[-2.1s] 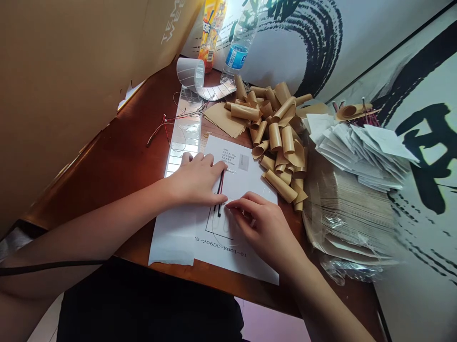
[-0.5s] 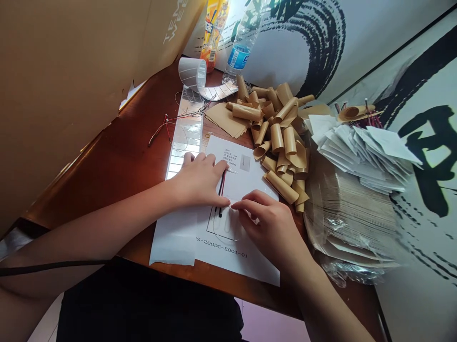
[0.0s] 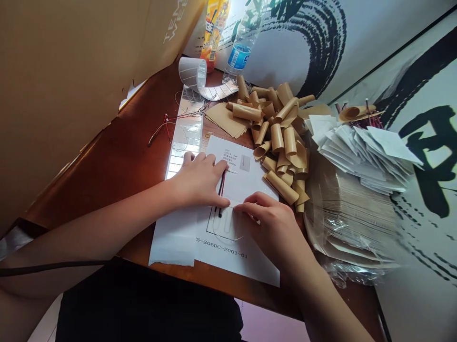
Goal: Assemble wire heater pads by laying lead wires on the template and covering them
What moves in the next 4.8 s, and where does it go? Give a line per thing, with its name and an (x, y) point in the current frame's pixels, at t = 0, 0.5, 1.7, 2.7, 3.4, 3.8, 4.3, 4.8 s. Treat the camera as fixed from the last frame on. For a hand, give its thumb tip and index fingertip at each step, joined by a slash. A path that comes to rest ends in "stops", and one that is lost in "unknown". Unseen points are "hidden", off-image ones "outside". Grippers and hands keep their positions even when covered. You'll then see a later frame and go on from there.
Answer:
right hand: (247, 209)/(233, 213) (246, 211)/(233, 215) (244, 212)/(230, 213) (248, 224)/(241, 225) (241, 243)/(229, 236) (240, 240)/(229, 238) (238, 248)/(229, 235) (243, 246)/(227, 244)

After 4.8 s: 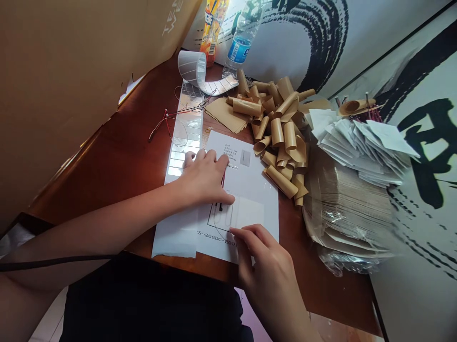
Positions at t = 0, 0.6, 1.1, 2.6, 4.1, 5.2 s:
left hand: (233, 199)/(224, 170) (233, 198)/(223, 169) (233, 198)/(223, 168) (236, 184)/(225, 166) (219, 218)/(223, 209) (216, 211)/(217, 208)
right hand: (244, 238)/(228, 237) (243, 238)/(227, 235) (246, 235)/(228, 234) (235, 241)/(230, 253) (233, 207)/(234, 215) (235, 211)/(223, 214)

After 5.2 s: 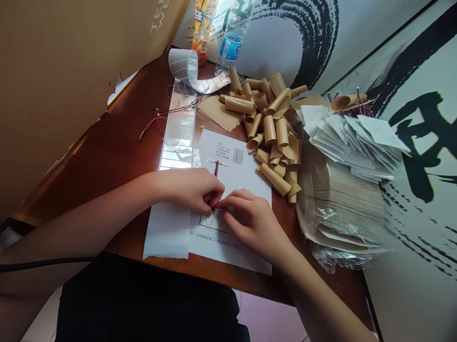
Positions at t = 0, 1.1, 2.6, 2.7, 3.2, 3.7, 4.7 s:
left hand: (207, 211)/(208, 208) (201, 235)/(206, 228) (207, 214)/(207, 214) (207, 214)/(207, 213) (206, 212)/(206, 214) (208, 218)/(206, 212) (205, 218)/(204, 210)
right hand: (226, 211)/(214, 214) (261, 177)/(261, 179) (218, 223)/(219, 228) (218, 221)/(218, 225) (221, 209)/(219, 212) (221, 208)/(218, 213) (222, 204)/(221, 208)

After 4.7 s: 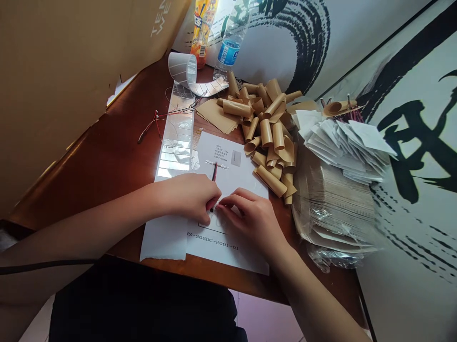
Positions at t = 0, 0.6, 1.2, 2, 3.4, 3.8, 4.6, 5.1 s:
left hand: (204, 219)/(203, 211) (206, 221)/(203, 211) (209, 217)/(205, 210) (220, 203)/(220, 206) (213, 201)/(213, 203) (214, 200)/(213, 202) (213, 202)/(214, 200) (214, 205)/(214, 203)
right hand: (221, 206)/(220, 210) (220, 203)/(219, 207) (218, 204)/(218, 208) (240, 185)/(237, 191) (223, 217)/(215, 223) (224, 217)/(217, 223) (226, 211)/(222, 213) (225, 213)/(221, 209)

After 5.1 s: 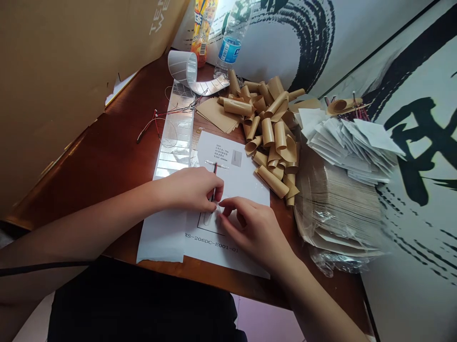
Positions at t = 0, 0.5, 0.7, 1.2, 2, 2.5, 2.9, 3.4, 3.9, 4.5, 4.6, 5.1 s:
left hand: (213, 207)/(214, 204) (210, 205)/(214, 207) (209, 205)/(214, 208) (209, 205)/(214, 208) (210, 205)/(215, 207) (209, 205)/(213, 208) (216, 206)/(212, 206) (218, 217)/(213, 206) (219, 220)/(213, 206) (218, 211)/(213, 206) (217, 199)/(215, 200) (221, 170)/(218, 175)
right hand: (225, 214)/(220, 210) (228, 220)/(227, 223) (228, 224)/(228, 226) (225, 229)/(225, 231) (224, 226)/(222, 229) (223, 226)/(221, 231) (223, 226)/(222, 231) (231, 230)/(226, 236) (227, 232)/(221, 241) (226, 221)/(232, 223) (223, 223)/(235, 227) (222, 224)/(236, 232)

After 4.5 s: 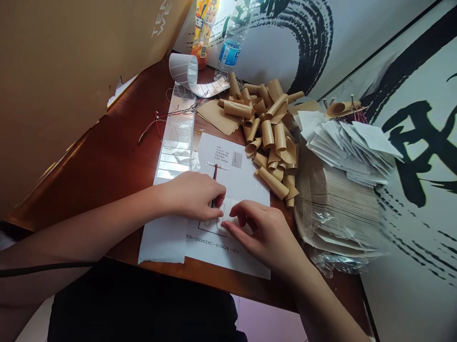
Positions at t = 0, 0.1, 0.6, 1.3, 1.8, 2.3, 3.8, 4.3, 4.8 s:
left hand: (219, 212)/(214, 207) (217, 201)/(216, 201) (222, 171)/(219, 176) (184, 147)/(175, 142) (167, 192)/(160, 164) (168, 178)/(158, 159) (164, 165)/(159, 149) (163, 167)/(158, 147) (168, 158)/(162, 136)
right hand: (227, 222)/(233, 224) (224, 224)/(235, 228) (223, 225)/(237, 233) (219, 219)/(242, 239) (204, 207)/(203, 211) (174, 180)/(168, 178) (173, 157)/(177, 161) (167, 155)/(174, 156) (177, 152)/(170, 155)

